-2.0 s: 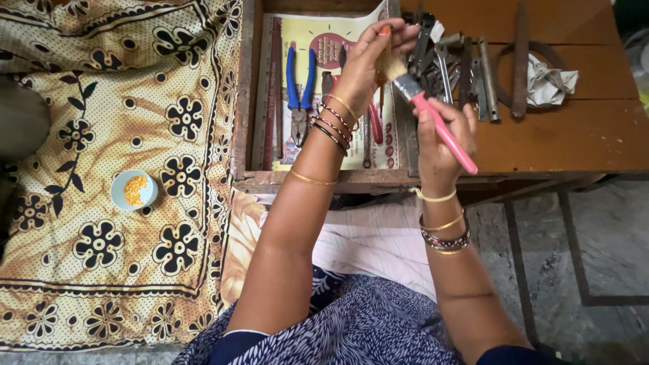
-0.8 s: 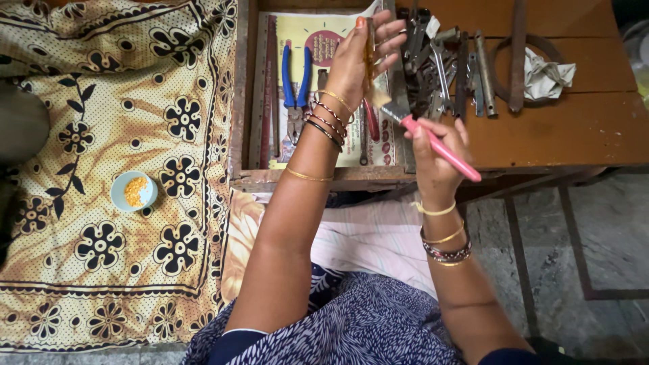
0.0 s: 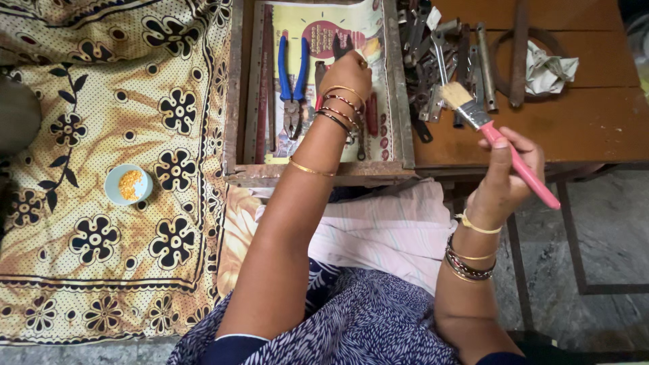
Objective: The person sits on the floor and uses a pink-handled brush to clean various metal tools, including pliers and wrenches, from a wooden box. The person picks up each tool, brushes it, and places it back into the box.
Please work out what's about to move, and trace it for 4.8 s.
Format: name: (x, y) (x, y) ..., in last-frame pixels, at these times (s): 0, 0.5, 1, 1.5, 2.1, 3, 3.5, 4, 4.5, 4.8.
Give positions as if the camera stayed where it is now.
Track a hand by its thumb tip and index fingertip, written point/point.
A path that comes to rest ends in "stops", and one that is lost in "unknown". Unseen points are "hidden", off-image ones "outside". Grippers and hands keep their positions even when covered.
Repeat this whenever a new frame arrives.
pink-handled paint brush: (497, 142) (540, 111) (451, 56) (453, 55) (394, 70) (451, 60) (441, 70) (406, 72) (407, 145) (424, 149)
silver open-ended wrench: (441, 61) (441, 61) (441, 61) (412, 56) (378, 51) (372, 65) (371, 72) (368, 72) (358, 60) (360, 59)
left hand: (366, 69)/(362, 64) (347, 83)/(345, 79) (381, 49)/(378, 48) (388, 43)/(395, 44) (365, 13)/(408, 29) (347, 4)/(396, 17) (348, 3)/(397, 12) (342, 2)/(393, 3) outside/(373, 5) (325, 0)/(374, 4)
right hand: (501, 139)/(508, 134) (535, 90)/(532, 105) (440, 64)/(448, 64) (438, 61)/(451, 63) (377, 79)/(394, 82) (436, 63)/(435, 67) (443, 81)/(462, 66) (406, 90)/(415, 78) (404, 157)/(410, 146) (423, 158)/(430, 147)

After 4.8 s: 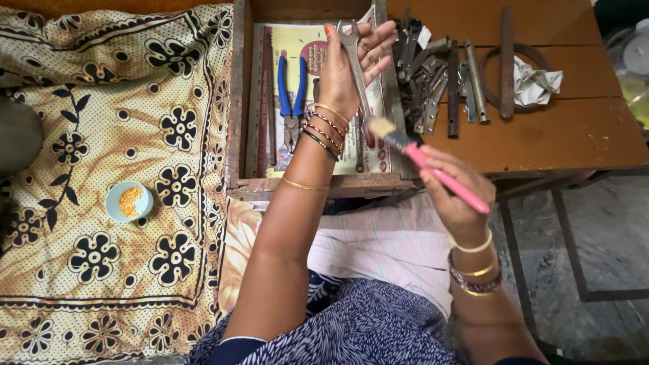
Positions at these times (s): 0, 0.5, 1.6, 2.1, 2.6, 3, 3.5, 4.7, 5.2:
pink-handled paint brush: (422, 160) (389, 88) (390, 86) (401, 147) (429, 123) (389, 105) (405, 164) (395, 75) (398, 125)
silver open-ended wrench: (359, 79) (362, 93) (361, 86) (359, 81) (363, 84) (359, 92) (354, 79) (361, 86) (356, 77)
left hand: (325, 27)/(370, 30) (332, 27)/(378, 28) (335, 28)/(376, 35) (330, 30)/(371, 36) (334, 29)/(376, 36) (331, 30)/(373, 34) (318, 26)/(368, 25) (338, 29)/(375, 23) (332, 29)/(371, 41)
right hand: (421, 168)/(427, 159) (388, 103)/(396, 92) (389, 102)/(400, 87) (399, 159)/(403, 146) (427, 135)/(437, 119) (386, 117)/(392, 104) (405, 176)/(410, 166) (393, 89)/(403, 77) (396, 136)/(400, 126)

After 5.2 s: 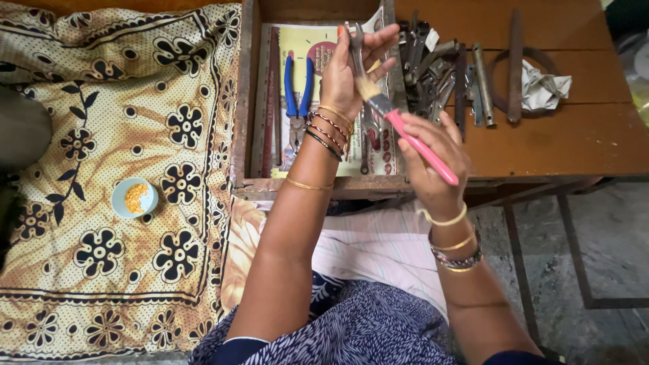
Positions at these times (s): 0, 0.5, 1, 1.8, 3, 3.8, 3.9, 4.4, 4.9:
pink-handled paint brush: (403, 128) (429, 169) (399, 96) (436, 165) (428, 176) (403, 151) (409, 164) (453, 119) (392, 84)
left hand: (337, 29)/(376, 41) (333, 31)/(370, 42) (334, 25)/(371, 30) (322, 22)/(363, 28) (316, 21)/(358, 40) (309, 21)/(358, 32) (311, 20)/(356, 34) (322, 22)/(368, 35) (318, 21)/(363, 32)
right hand: (400, 139)/(405, 128) (424, 170)/(428, 160) (395, 110)/(404, 97) (438, 169)/(443, 161) (425, 183)/(431, 172) (399, 161)/(403, 150) (408, 175)/(412, 165) (471, 121)/(479, 110) (393, 98)/(414, 86)

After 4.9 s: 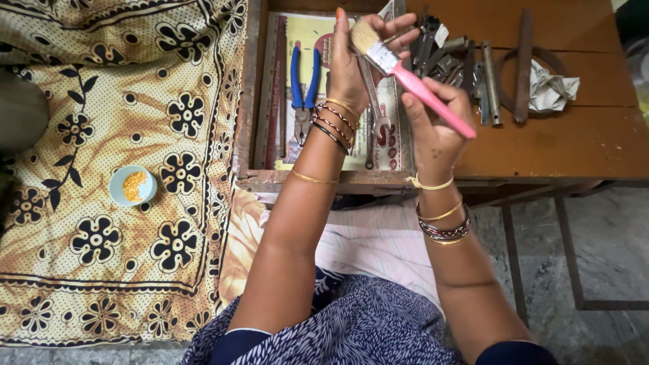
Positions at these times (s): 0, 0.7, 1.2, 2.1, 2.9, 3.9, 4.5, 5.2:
pink-handled paint brush: (408, 79) (453, 130) (413, 124) (405, 112) (472, 167) (481, 112) (526, 117) (443, 131)
silver open-ended wrench: (369, 81) (368, 76) (367, 77) (372, 78) (362, 104) hidden hidden hidden
long dark metal tube: (469, 75) (469, 75) (469, 75) (469, 75) (469, 75) (467, 88) (494, 61) (391, 63)
left hand: (334, 11)/(379, 25) (332, 11)/(388, 14) (335, 11)/(391, 12) (339, 10)/outside (364, 27)/(358, 46) (382, 67)/(341, 59) (393, 46)/(385, 28) (387, 37)/(387, 18)
right hand: (408, 93)/(430, 82) (454, 137)/(471, 131) (409, 130)/(421, 118) (403, 124)/(416, 111) (477, 167)/(484, 161) (454, 116)/(471, 106) (503, 117)/(520, 116) (425, 144)/(435, 129)

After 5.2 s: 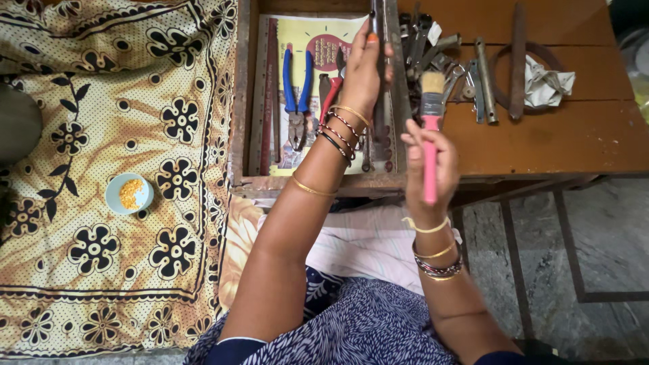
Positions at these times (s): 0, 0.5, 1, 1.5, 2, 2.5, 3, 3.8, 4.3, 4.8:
pink-handled paint brush: (431, 134) (465, 78) (408, 43) (412, 80) (423, 189) (418, 49) (402, 125) (446, 94) (401, 74) (417, 199)
long dark metal tube: (378, 66) (372, 74) (374, 71) (372, 69) (363, 65) (370, 66) (362, 66) (364, 69) (364, 68) (357, 62)
left hand: (374, 39)/(373, 20) (357, 29)/(373, 14) (365, 30)/(376, 12) (359, 32)/(378, 13) (346, 23)/outside (358, 27)/(369, 3) (345, 23)/outside (361, 21)/(361, 11) (352, 24)/(365, 12) (342, 20)/(353, 7)
right hand: (414, 147)/(424, 132) (456, 86)/(470, 61) (404, 55)/(410, 35) (411, 93)/(406, 71) (425, 201)/(418, 187) (414, 60)/(415, 36) (398, 129)/(394, 118) (443, 106)/(451, 88) (399, 88)/(396, 68) (411, 206)/(408, 198)

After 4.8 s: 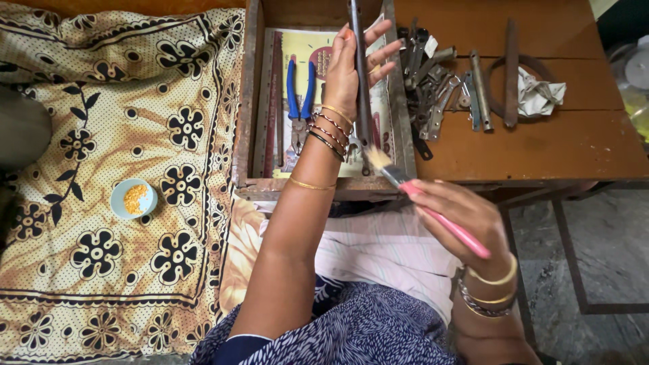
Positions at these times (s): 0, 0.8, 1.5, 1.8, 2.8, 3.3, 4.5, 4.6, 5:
pink-handled paint brush: (421, 198) (401, 87) (447, 135) (412, 41) (451, 190) (432, 51) (457, 103) (448, 83) (412, 76)
long dark metal tube: (361, 71) (366, 76) (367, 75) (367, 76) (363, 78) (371, 81) stops
left hand: (348, 31)/(357, 20) (352, 35)/(367, 21) (351, 35)/(366, 16) (355, 35)/(369, 15) (351, 29)/(370, 30) (367, 33)/(389, 17) (364, 35)/(388, 21) (366, 37)/(387, 23) (361, 37)/(381, 18)
right hand: (415, 205)/(413, 196) (397, 98)/(395, 82) (440, 142)/(449, 124) (407, 53)/(416, 28) (442, 202)/(443, 194) (425, 56)/(436, 35) (453, 118)/(462, 100) (443, 98)/(454, 78) (411, 89)/(415, 71)

